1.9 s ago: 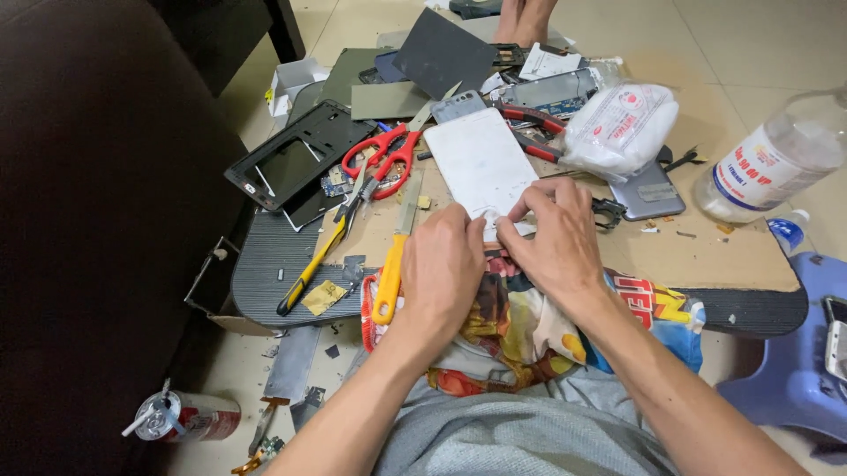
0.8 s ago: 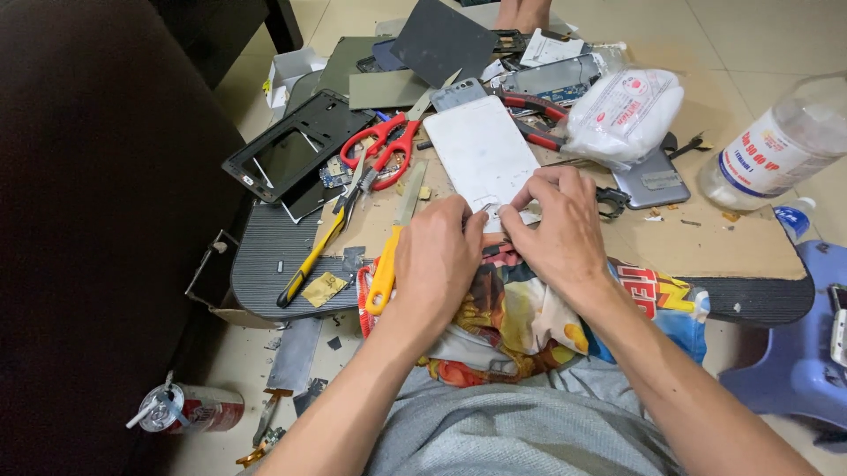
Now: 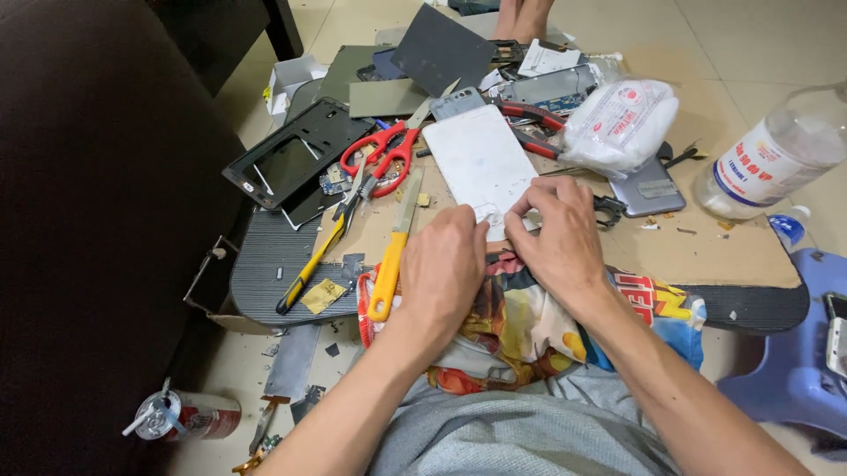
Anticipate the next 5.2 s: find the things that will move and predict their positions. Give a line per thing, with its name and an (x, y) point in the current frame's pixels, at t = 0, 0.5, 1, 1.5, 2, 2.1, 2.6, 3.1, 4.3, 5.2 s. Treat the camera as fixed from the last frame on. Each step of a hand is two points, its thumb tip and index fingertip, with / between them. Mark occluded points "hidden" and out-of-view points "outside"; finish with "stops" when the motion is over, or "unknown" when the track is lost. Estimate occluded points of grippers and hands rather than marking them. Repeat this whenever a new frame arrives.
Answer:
white tablet: (483, 169) (480, 171) (478, 170) (466, 193) (460, 202) (459, 203) stops
curved metal tweezers: (482, 219) (475, 212) (467, 207) (478, 208) (494, 206) (496, 204) (490, 203) stops
left hand: (480, 223)/(470, 239) (472, 217)/(459, 232) (465, 213)/(452, 229) (473, 215)/(461, 232) (487, 208)/(474, 219) (488, 204)/(475, 214) (482, 201)/(473, 204) (480, 199)/(471, 206) (478, 204)/(470, 212) (480, 205)/(468, 213)
right hand: (512, 218)/(517, 222) (496, 219)/(532, 179) (512, 227)/(513, 186) (497, 227)/(530, 195) (545, 226)/(529, 182) (545, 228)/(526, 185) (545, 228)/(524, 185) (541, 229)/(518, 207) (537, 232)/(528, 188) (540, 231)/(513, 203)

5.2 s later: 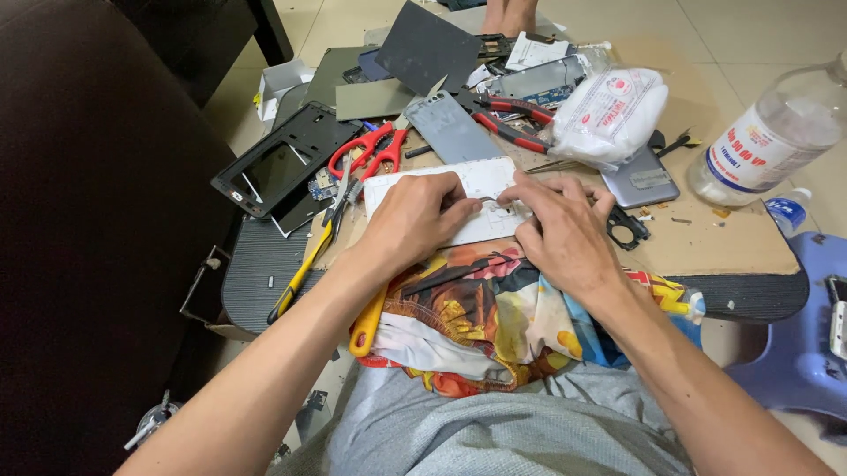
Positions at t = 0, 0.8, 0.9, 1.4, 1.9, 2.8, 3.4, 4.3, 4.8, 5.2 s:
curved metal tweezers: (476, 200) (478, 207) (477, 209) (473, 217) (477, 215) (475, 216) (480, 218) (480, 212) stops
left hand: (469, 201)/(457, 210) (472, 207)/(461, 209) (466, 211)/(457, 213) (459, 219)/(450, 219) (468, 221)/(455, 222) (464, 223)/(455, 224) (473, 220)/(457, 230) (468, 218)/(453, 232) stops

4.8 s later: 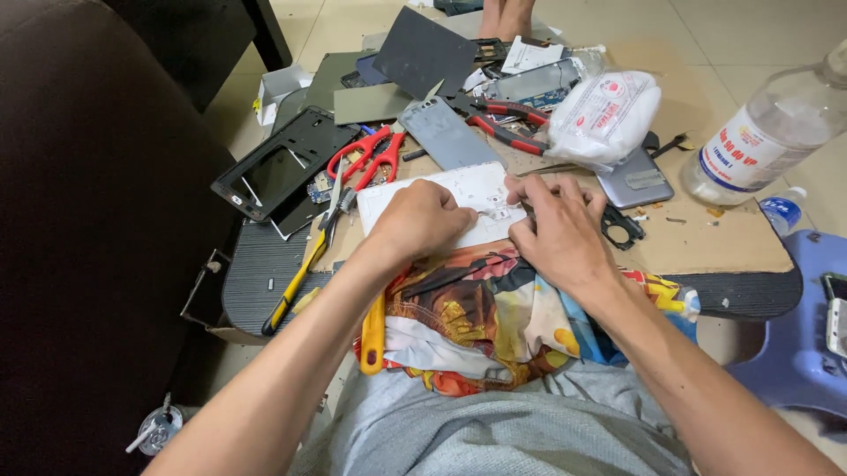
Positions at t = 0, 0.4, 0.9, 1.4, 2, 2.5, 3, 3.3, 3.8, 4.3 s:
right hand: (521, 225)/(512, 201) (523, 225)/(514, 200) (522, 225)/(513, 201) (521, 226)/(495, 217) (521, 220)/(499, 196) (485, 230)/(499, 200) stops

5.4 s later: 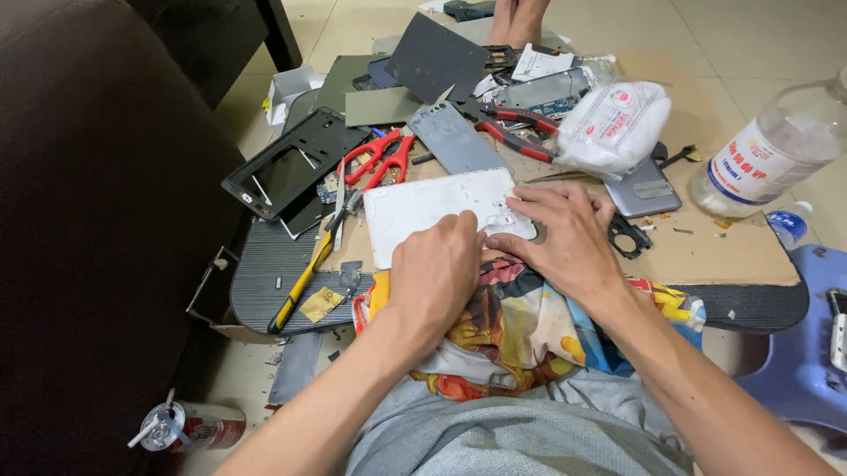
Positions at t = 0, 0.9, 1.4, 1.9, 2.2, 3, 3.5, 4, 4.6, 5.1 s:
white tablet: (447, 217) (446, 215) (447, 214) (444, 216) (441, 214) (437, 215) (455, 166) (504, 170) (491, 165) (504, 173)
curved metal tweezers: (480, 230) (480, 226) (486, 228) (488, 224) (483, 225) (477, 222) (478, 209) (456, 203) (444, 238) (447, 228)
left hand: (476, 233)/(462, 242) (473, 230)/(459, 240) (477, 229)/(465, 241) (479, 227)/(466, 232) (475, 228)/(460, 234) (473, 225)/(457, 234) (471, 218)/(460, 229) (454, 210)/(452, 202) (440, 242)/(439, 235) (444, 231)/(439, 235)
right hand: (489, 236)/(505, 204) (490, 237)/(504, 205) (491, 238)/(505, 203) (487, 241)/(502, 204) (503, 230)/(518, 188) (482, 251)/(527, 225) (507, 216)/(531, 196) (576, 166)/(563, 162) (526, 174)/(546, 157) (553, 163)/(567, 148)

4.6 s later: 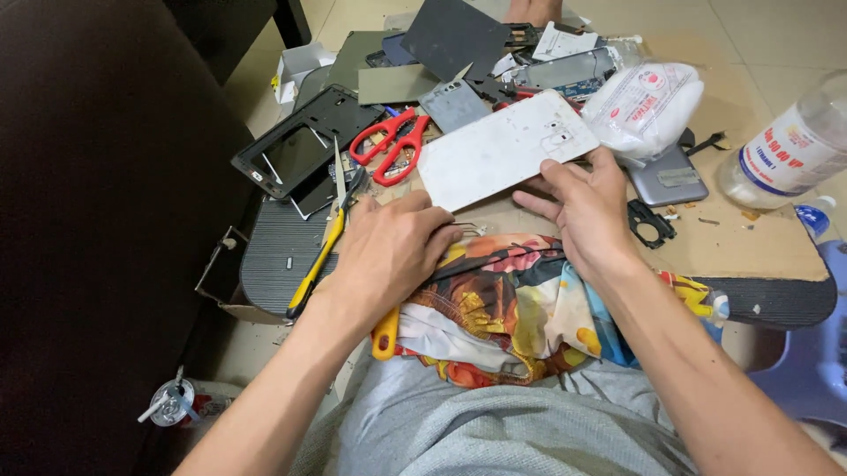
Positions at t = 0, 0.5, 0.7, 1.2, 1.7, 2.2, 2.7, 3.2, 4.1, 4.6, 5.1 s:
white tablet: (507, 151) (519, 160) (545, 156) (562, 231) (562, 239) stops
curved metal tweezers: (457, 225) (460, 215) (461, 181) (469, 186) (474, 205) (478, 204) (480, 198) (477, 201) (482, 205) (432, 189) (448, 195)
left hand: (453, 229)/(451, 222) (457, 217)/(452, 221) (456, 189)/(452, 194) (461, 193)/(449, 195) (474, 208)/(463, 210) (474, 209)/(461, 213) (478, 202)/(466, 206) (474, 205)/(462, 209) (479, 210)/(465, 217) (486, 215)/(475, 205) (470, 215)/(479, 211)
right hand: (544, 160)/(564, 143) (571, 150)/(586, 135) (614, 111)/(605, 104) (548, 162)/(538, 169) (519, 186)/(520, 189) (507, 206)/(505, 201) (510, 207)/(508, 203) (509, 208)/(512, 193) (483, 229)/(511, 195) (488, 232)/(507, 194) (489, 234)/(508, 196)

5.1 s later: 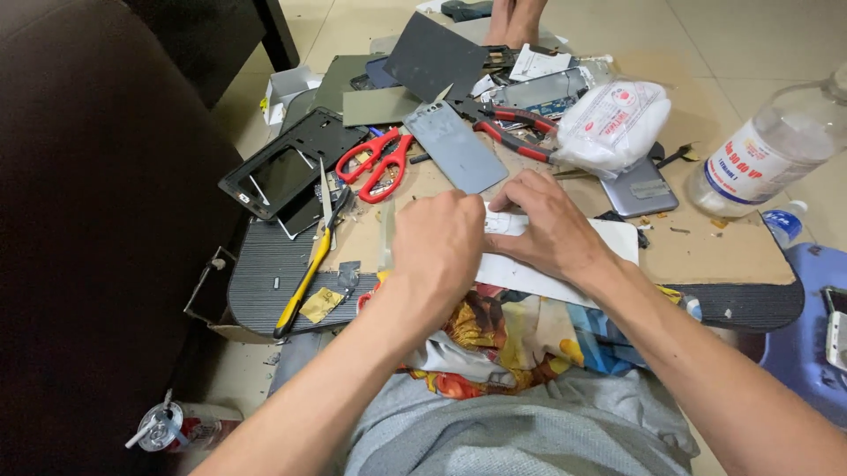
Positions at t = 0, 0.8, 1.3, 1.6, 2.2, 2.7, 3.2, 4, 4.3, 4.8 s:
curved metal tweezers: (434, 209) (462, 220) (464, 222) (465, 218) (420, 204) hidden hidden (467, 215) (471, 215) (478, 213)
left hand: (456, 228)/(465, 224) (461, 228)/(449, 236) (465, 232)/(449, 238) (463, 225)/(450, 233) (460, 225)/(455, 229) (462, 215)/(458, 219) (457, 219)/(457, 223) (463, 221)/(455, 229) (469, 224)/(462, 221) (466, 205)/(463, 201)

